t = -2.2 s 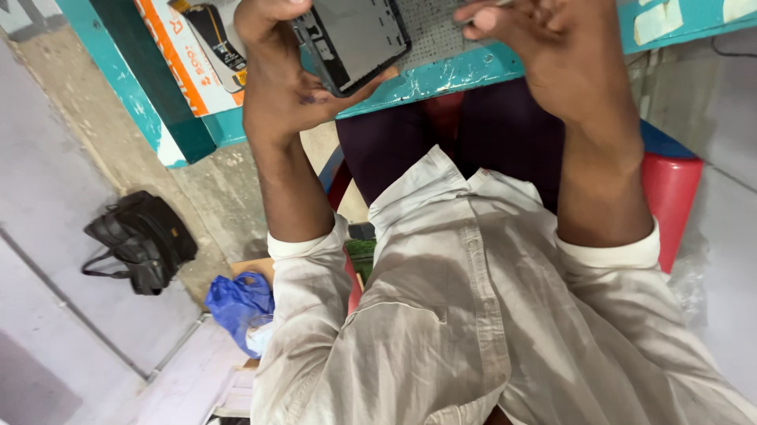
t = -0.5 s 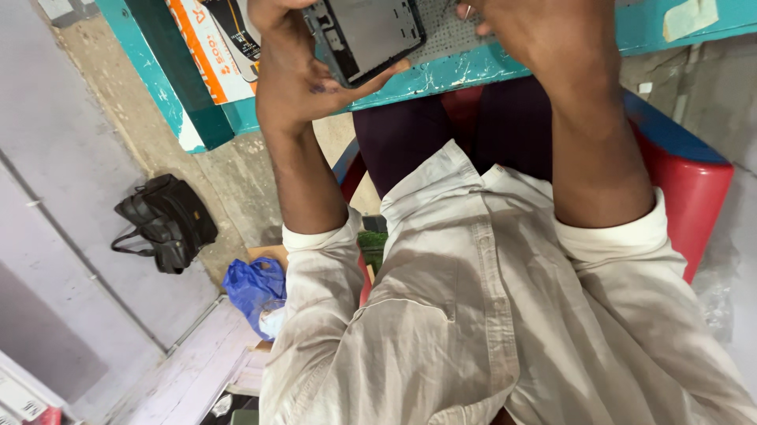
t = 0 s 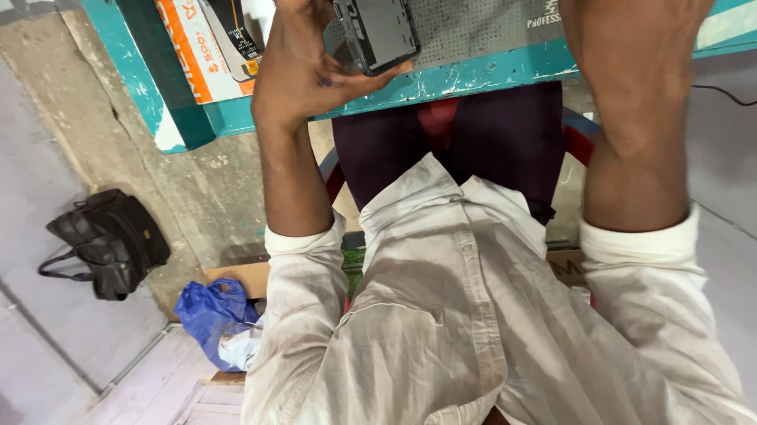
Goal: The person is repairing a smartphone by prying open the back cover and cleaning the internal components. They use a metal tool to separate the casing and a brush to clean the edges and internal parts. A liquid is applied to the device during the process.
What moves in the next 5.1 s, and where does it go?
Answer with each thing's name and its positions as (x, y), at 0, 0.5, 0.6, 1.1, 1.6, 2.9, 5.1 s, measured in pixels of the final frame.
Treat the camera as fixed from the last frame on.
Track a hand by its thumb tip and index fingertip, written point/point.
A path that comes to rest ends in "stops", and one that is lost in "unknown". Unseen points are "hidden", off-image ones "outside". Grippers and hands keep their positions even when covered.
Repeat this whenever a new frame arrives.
left hand: (396, 69)/outside (396, 74)/outside (397, 73)/outside (404, 75)/outside (413, 75)/outside (402, 73)/outside (402, 69)/outside

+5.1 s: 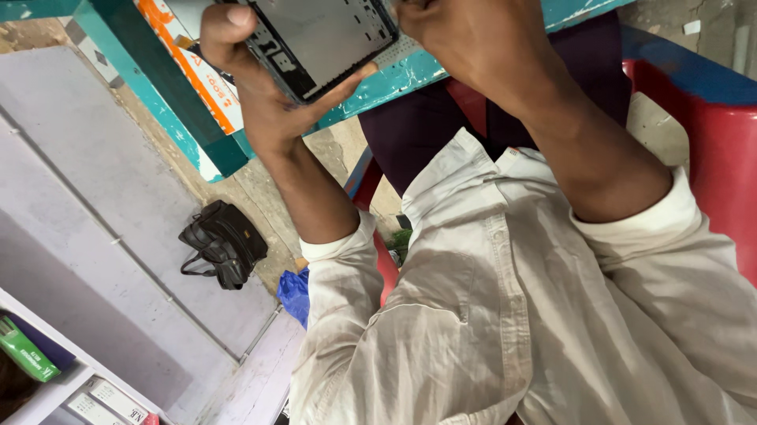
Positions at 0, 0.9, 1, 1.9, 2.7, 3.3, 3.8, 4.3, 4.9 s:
opened smartphone body: (322, 38) (309, 43) (309, 42) (320, 42) (263, 108) (232, 306) (247, 222) (250, 218) (255, 229)
green and black toothbrush: hidden hidden hidden hidden hidden outside outside outside (545, 95)
left hand: (371, 70)/(250, 25) (374, 76)/(250, 43) (373, 75)/(249, 42) (369, 72)/(251, 29) (362, 137)/(223, 85) (96, 397)/(98, 306) (283, 231)/(163, 201) (276, 209)/(153, 183) (287, 216)/(157, 193)

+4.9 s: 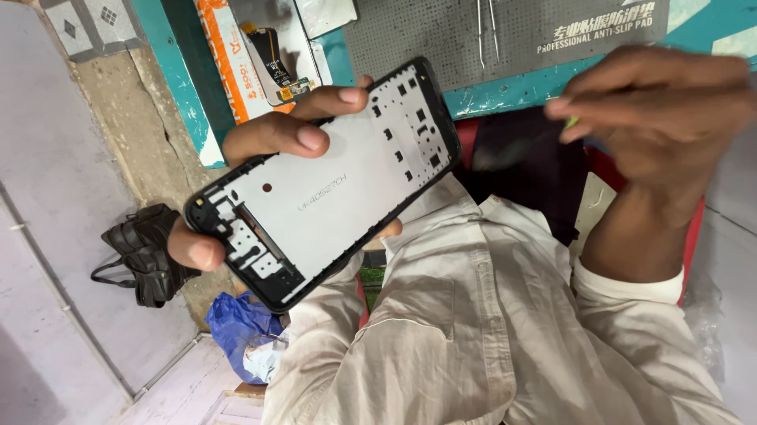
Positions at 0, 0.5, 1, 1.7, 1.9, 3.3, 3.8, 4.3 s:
opened smartphone body: (323, 185) (308, 186) (319, 186) (317, 194) (322, 195) (328, 179) (373, 48) (384, 37)
metal tweezers: (487, 32) (487, 32) (487, 32) (487, 32) (487, 32) (487, 32) (472, 30) (459, 28)
green and black toothbrush: (556, 130) (534, 113) (518, 140) hidden hidden hidden hidden hidden
left hand: (353, 180)/(244, 128) (351, 178)/(236, 123) (358, 176)/(233, 119) (382, 207)/(255, 144) (386, 212)/(258, 148) (409, 195)/(257, 129) (418, 94)/(325, 39) (409, 85)/(338, 10)
right hand: (564, 89)/(559, 89) (537, 97)/(539, 88) (537, 107)/(537, 99) (496, 135)/(483, 94) (468, 163)/(448, 133) (457, 138)/(444, 116) unknown

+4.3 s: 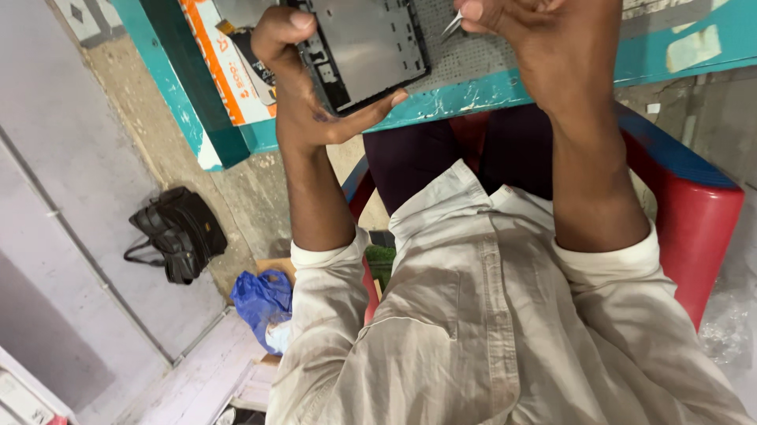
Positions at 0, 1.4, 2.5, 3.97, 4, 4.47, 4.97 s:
left hand: (401, 92)/(304, 31) (414, 93)/(322, 39) (413, 94)/(323, 42) (411, 86)/(320, 35) stops
right hand: (463, 10)/(485, 12) (440, 40)/(467, 40) (439, 21)/(452, 37) (436, 28)/(451, 37) (436, 28)/(452, 38) (438, 31)/(448, 33) (439, 38)/(448, 34)

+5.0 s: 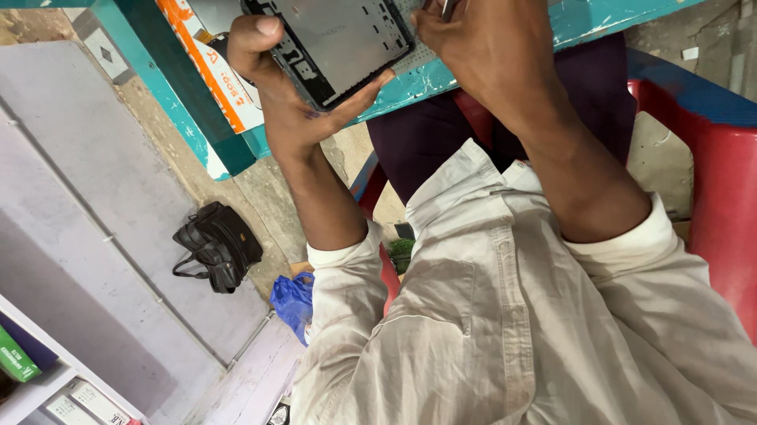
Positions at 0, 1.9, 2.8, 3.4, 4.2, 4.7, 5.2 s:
opened smartphone body: (335, 45) (372, 85) (332, 48) (324, 49) (324, 54) (347, 75) (364, 94)
metal tweezers: (441, 8) hidden (446, 15) (437, 13) (435, 16) (447, 29) (444, 42)
left hand: (391, 72)/(276, 35) (373, 139)/(365, 39) (391, 81)/(275, 48) (386, 79)/(266, 48) (387, 89)/(282, 39) (405, 94)/(316, 84) (342, 138)/(354, 46)

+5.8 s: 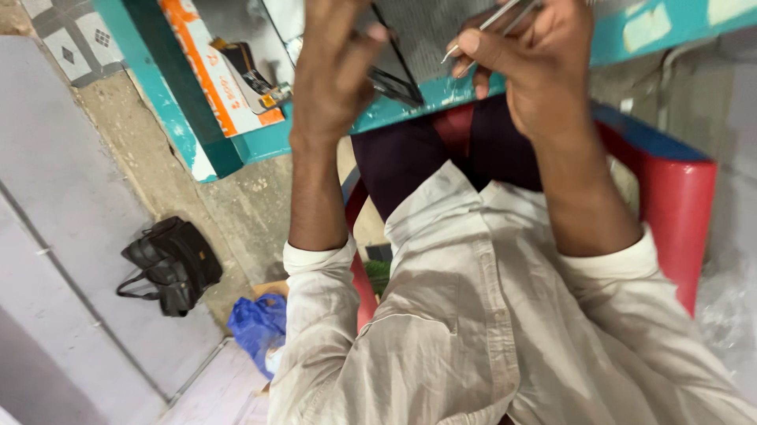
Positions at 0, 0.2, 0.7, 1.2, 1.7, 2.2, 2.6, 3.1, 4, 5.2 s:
opened smartphone body: (390, 59) (410, 54) (429, 61) (396, 57) (402, 60) (390, 54) (388, 56) (386, 50) (385, 50) (390, 60)
metal tweezers: (491, 21) (561, 26) (554, 56) (523, 55) (516, 51) outside outside outside outside hidden
left hand: (384, 54)/(382, 37) (423, 85)/(444, 80) (441, 95)/(438, 34) (440, 148)/(387, 3) (442, 134)/(392, 19) (435, 123)/(377, 13) (435, 154)/(367, 26) (424, 151)/(360, 29) (425, 151)/(360, 26) (423, 128)/(359, 10)
right hand: (473, 36)/(489, 23) (477, 51)/(523, 18) (471, 71)/(510, 44) (450, 79)/(483, 50) (440, 83)/(470, 51) outside outside outside outside outside/(405, 4)

